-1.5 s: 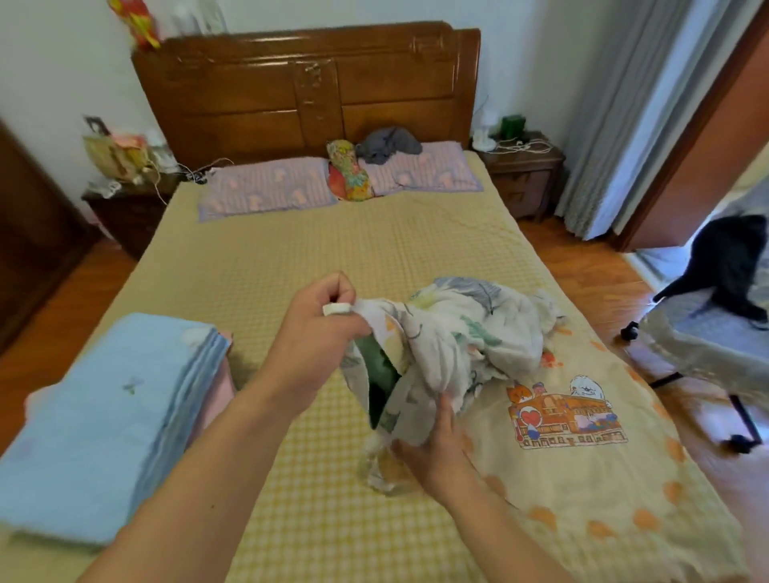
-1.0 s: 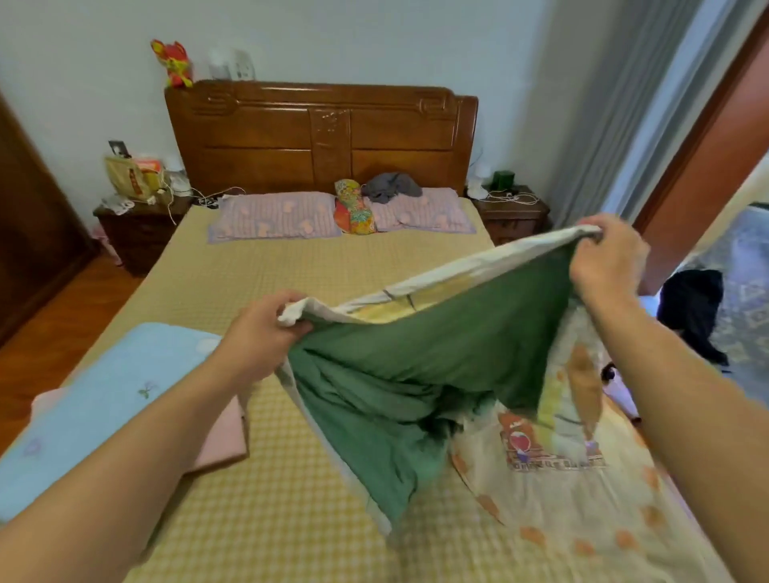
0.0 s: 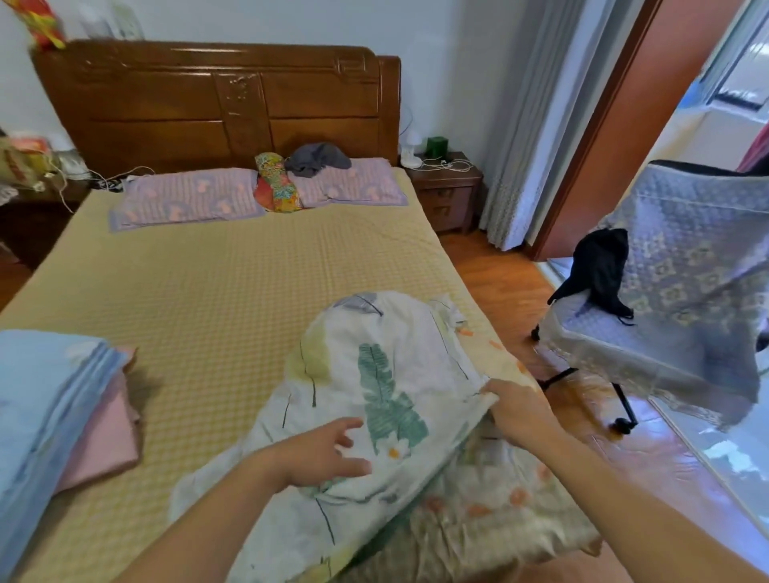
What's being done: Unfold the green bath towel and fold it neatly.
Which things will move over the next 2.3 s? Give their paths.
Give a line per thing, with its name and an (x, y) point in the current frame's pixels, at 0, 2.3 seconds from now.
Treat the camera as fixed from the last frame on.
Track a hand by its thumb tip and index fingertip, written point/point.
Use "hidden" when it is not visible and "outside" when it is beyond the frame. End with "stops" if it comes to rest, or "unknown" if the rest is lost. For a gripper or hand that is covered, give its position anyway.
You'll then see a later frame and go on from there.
green towel with white leaf-print side: (367, 415) (345, 329)
left hand: (381, 467)/(366, 421) (29, 272)/outside
right hand: (503, 408)/(480, 403) (442, 298)/(450, 305)

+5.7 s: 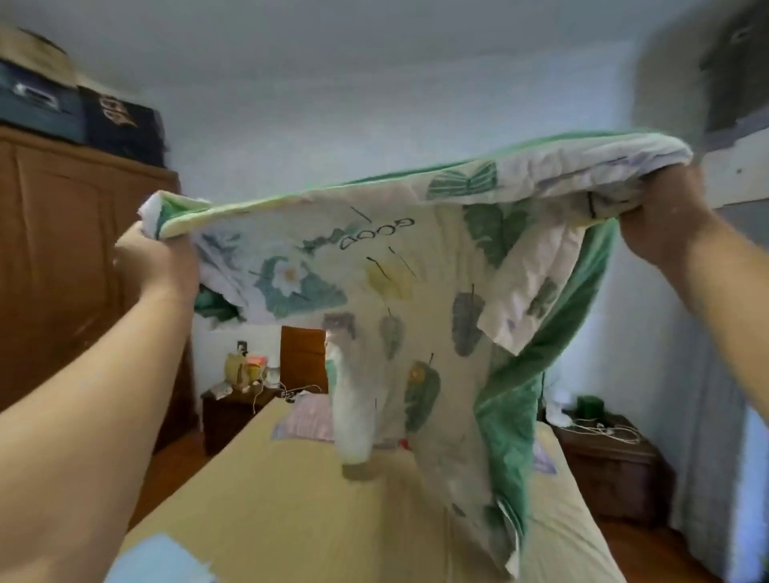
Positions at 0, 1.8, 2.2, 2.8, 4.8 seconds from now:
green towel with white leaf-print side: (427, 301) hidden (408, 280) outside outside

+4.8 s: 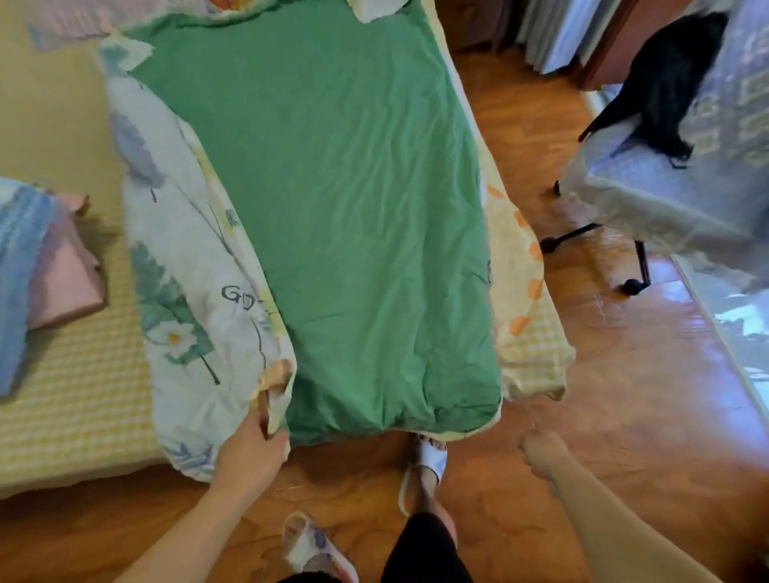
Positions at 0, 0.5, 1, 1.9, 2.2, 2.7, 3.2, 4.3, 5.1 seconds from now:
green towel with white leaf-print side: (324, 216) (366, 200) (331, 187) (206, 223) outside outside outside outside outside
left hand: (281, 424)/(280, 419) (292, 392)/(285, 412) (267, 403)/(268, 415) (66, 391)/(71, 401) outside outside outside outside outside
right hand: (524, 435)/(520, 437) (528, 347)/(503, 351) (476, 422)/(481, 408) (413, 370)/(418, 347) (107, 283)/(142, 224) outside outside outside unknown

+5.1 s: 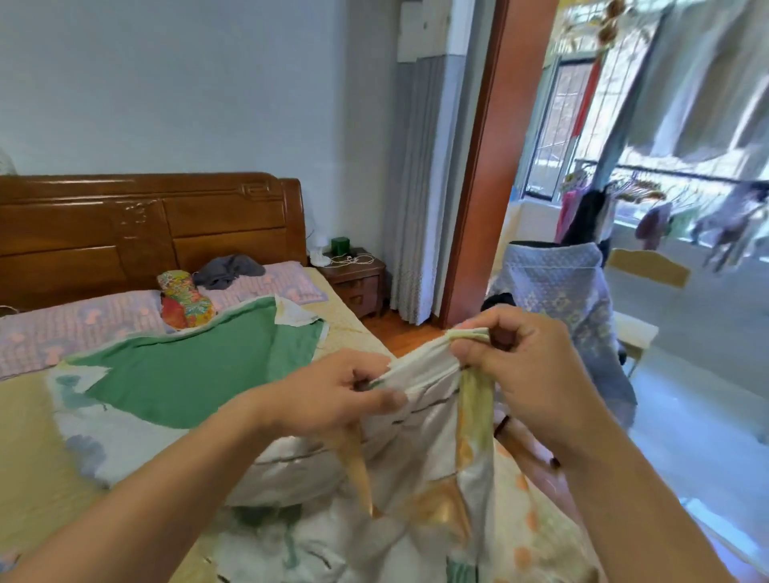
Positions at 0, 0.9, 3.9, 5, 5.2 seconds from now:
green towel with white leaf-print side: (282, 451) (362, 436) (362, 269) (356, 448) (345, 446)
left hand: (413, 396)/(371, 402) (326, 507)/(306, 506) (99, 203)/(104, 222) (422, 522)/(425, 525) (409, 548)/(400, 525)
right hand: (452, 347)/(451, 339) (603, 192)/(594, 190) (511, 167)/(506, 163) (429, 551)/(405, 544) (434, 512)/(430, 515)

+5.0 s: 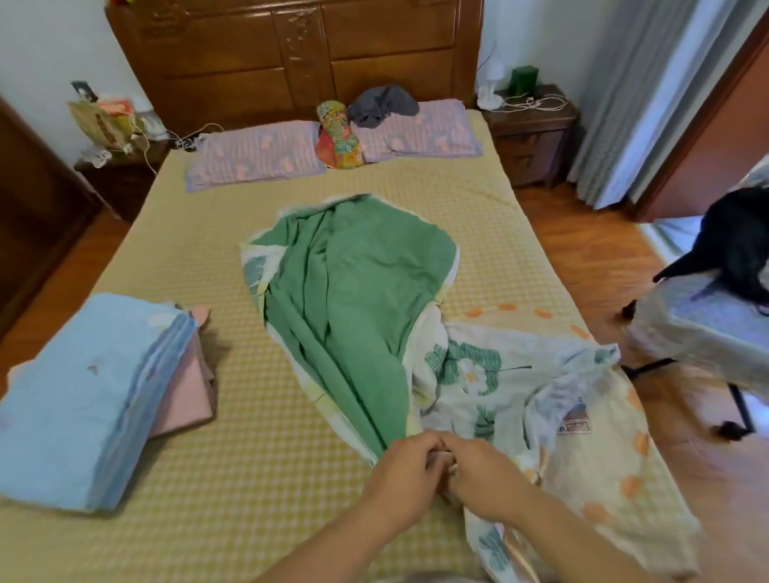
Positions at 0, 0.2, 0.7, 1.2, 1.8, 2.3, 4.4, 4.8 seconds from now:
green towel with white leaf-print side: (402, 349) (392, 341) (396, 330) (437, 322) (462, 275) (454, 290) outside (340, 276)
left hand: (448, 454)/(450, 459) (425, 468)/(423, 443) (391, 384)/(401, 377) (397, 405)/(370, 396) (444, 337)/(458, 317) (436, 344)/(426, 344) outside (198, 395)/(182, 395)
right hand: (440, 487)/(418, 464) (460, 456)/(454, 457) (715, 328)/(686, 279) outside/(748, 82) outside outside unknown

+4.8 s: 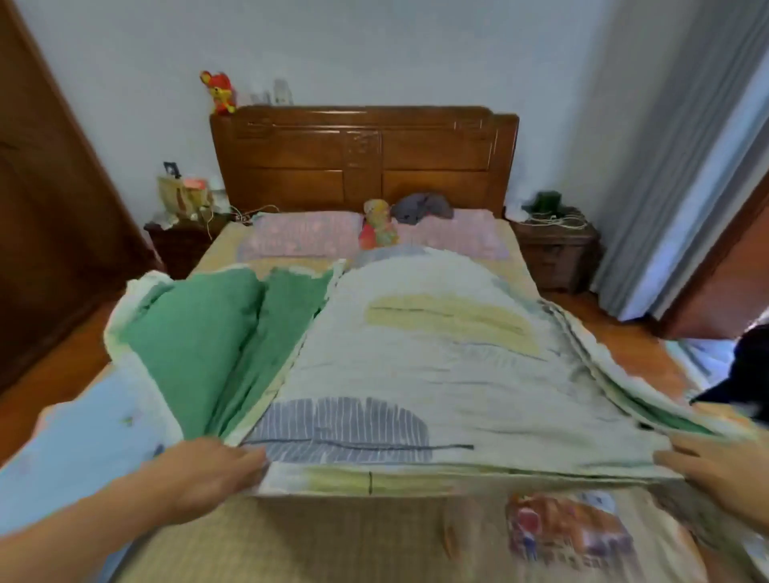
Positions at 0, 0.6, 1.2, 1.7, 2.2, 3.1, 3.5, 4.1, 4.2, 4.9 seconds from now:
green towel with white leaf-print side: (402, 367) (433, 514) (371, 462) (396, 479) (362, 529) (402, 523) (392, 539) (296, 533) (286, 543) (239, 556)
left hand: (261, 471)/(245, 470) outside (319, 523)/(308, 518) (291, 459)/(291, 458) outside (298, 470)/(301, 448) outside outside outside outside
right hand: (665, 487)/(645, 461) outside (365, 572)/(352, 551) outside outside outside outside outside outside outside

